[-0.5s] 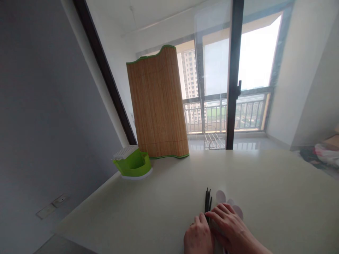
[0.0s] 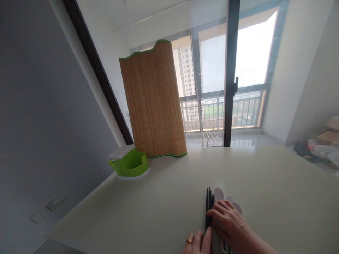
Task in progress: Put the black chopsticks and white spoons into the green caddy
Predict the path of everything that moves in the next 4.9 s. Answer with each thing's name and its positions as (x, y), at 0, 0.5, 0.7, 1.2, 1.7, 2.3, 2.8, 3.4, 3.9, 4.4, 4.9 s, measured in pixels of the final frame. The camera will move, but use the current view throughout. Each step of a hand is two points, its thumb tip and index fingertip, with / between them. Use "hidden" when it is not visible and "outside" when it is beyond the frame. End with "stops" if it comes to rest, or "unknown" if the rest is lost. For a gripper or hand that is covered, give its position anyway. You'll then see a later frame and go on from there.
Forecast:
green utensil caddy: (130, 164) (130, 164) (130, 164) (130, 163) (174, 164) (215, 169) stops
pair of black chopsticks: hidden hidden hidden hidden hidden hidden hidden (205, 212) (181, 211) (188, 186) (186, 188)

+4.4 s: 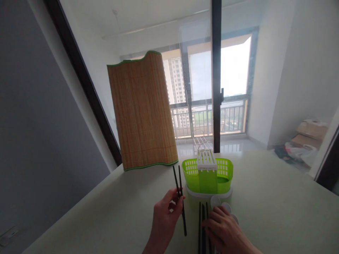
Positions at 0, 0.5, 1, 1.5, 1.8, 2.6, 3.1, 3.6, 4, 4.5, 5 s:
pair of black chopsticks: (180, 199) (178, 202) (197, 208) (200, 212) (185, 206) (176, 180) (195, 157) (196, 163) stops
left hand: (183, 197)/(183, 191) (183, 203)/(184, 201) (202, 216)/(203, 210) (202, 219)/(202, 220) (190, 211)/(190, 210) (180, 184)/(180, 181) (196, 157)/(195, 156) (194, 168)/(198, 159) (194, 169)/(195, 160) (194, 164)/(192, 156) (198, 232)/(198, 228)
right hand: (208, 231)/(204, 231) (208, 230)/(203, 229) (201, 236)/(204, 237) (197, 240)/(197, 234) (200, 239)/(194, 231) (205, 232)/(199, 228) (207, 221)/(203, 222) (205, 220)/(205, 225) (205, 219)/(205, 226) (205, 219)/(205, 226) (205, 231)/(208, 236)

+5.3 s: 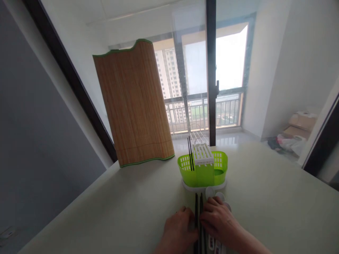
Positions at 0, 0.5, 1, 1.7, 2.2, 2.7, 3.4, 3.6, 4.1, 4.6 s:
pair of black chopsticks: (197, 220) (164, 223) (175, 186) (186, 189) (191, 195) (177, 174) (188, 154) stops
pair of black chopsticks: (202, 222) (202, 222) (202, 222) (202, 222) (202, 222) (202, 222) (202, 222) (202, 222) (203, 217) (173, 220)
left hand: (194, 229)/(192, 222) (170, 213)/(176, 214) (176, 186)/(178, 184) (188, 189)/(190, 191) (192, 197)/(195, 197) (180, 177)/(182, 175) (187, 157)/(189, 155) (189, 158)/(190, 155) (196, 207)/(195, 209) (177, 217)/(182, 215)
right hand: (201, 221)/(202, 224) (202, 222)/(202, 224) (203, 214)/(203, 220) (203, 213)/(202, 217) (201, 219)/(196, 212) (202, 219)/(195, 210) (205, 214)/(197, 207) (204, 215)/(198, 209) (203, 213)/(204, 217) (204, 212)/(203, 217)

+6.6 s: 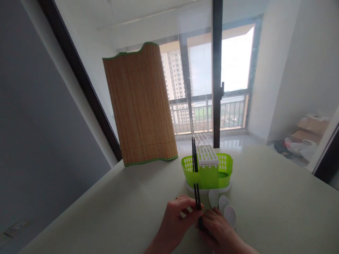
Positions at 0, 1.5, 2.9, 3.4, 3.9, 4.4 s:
pair of black chopsticks: (199, 205) (191, 157) stops
white spoon: (213, 199) (213, 199) (209, 200) (203, 200) (184, 156) (187, 158)
left hand: (200, 213)/(203, 209) (192, 157)/(191, 154) (205, 193)/(204, 197) (199, 192)/(198, 193) (176, 148)/(174, 147) (185, 153)/(183, 155)
right hand: (202, 232)/(200, 231) (206, 224)/(205, 227) (206, 237)/(204, 236) (204, 219)/(205, 220) (206, 219)/(200, 214) (208, 219)/(202, 216)

